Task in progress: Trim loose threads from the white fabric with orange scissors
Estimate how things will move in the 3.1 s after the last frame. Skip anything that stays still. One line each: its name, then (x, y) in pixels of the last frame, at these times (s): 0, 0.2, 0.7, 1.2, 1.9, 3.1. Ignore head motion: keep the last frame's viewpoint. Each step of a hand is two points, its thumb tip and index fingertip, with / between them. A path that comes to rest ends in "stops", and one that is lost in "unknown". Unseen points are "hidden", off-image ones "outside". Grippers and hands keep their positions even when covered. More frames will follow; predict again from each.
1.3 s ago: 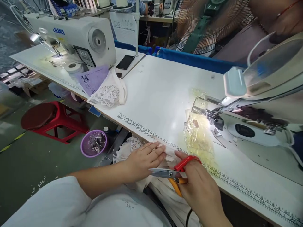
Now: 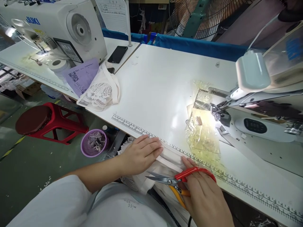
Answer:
right hand: (184, 182)/(179, 174) (185, 183)/(180, 175) (190, 184)/(181, 172) (196, 182)/(183, 169) (193, 182)/(183, 173) (196, 180)/(185, 171)

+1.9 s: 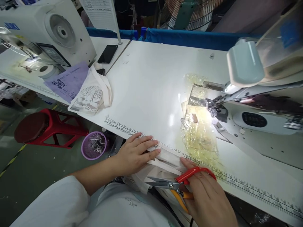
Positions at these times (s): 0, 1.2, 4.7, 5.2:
red and orange handled scissors: (177, 185) (176, 185) (289, 156) (283, 155)
white fabric piece with band: (162, 166) (159, 166) (82, 73) (82, 73)
white lace bra cup piece: (91, 96) (91, 96) hidden (111, 91)
right hand: (189, 185)/(179, 175) (191, 183)/(180, 173) outside outside

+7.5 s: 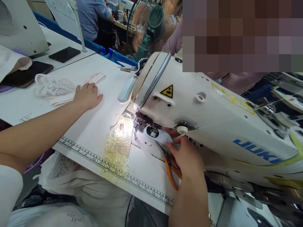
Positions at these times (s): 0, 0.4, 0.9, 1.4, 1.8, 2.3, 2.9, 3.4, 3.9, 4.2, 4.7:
white oval device with black display: (158, 135) (158, 134) (164, 136) (163, 135) stops
right hand: (169, 143)/(175, 144) (164, 142)/(168, 138) (162, 140)/(168, 142) (160, 139)/(168, 139) (160, 138)/(168, 138) (159, 139)/(167, 138) (160, 138)/(167, 140) (160, 137)/(168, 139) stops

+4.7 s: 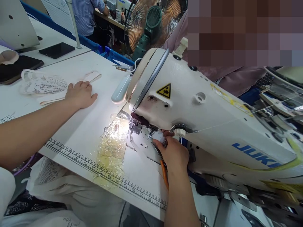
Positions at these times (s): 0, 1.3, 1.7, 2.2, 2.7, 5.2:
right hand: (156, 139)/(164, 139) (156, 140)/(164, 145) (157, 140)/(163, 142) (155, 144)/(153, 137) (156, 144)/(155, 137) unknown

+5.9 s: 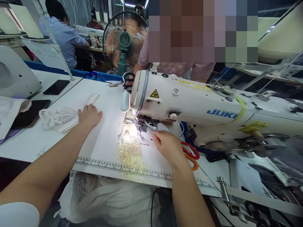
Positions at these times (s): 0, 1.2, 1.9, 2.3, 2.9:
white lace bra cup piece: (65, 117) hidden (67, 119) (66, 125) (65, 125)
right hand: (153, 136)/(152, 137) (131, 153)/(130, 158) (132, 153)/(130, 156) (132, 152)/(131, 157) (132, 153)/(132, 159)

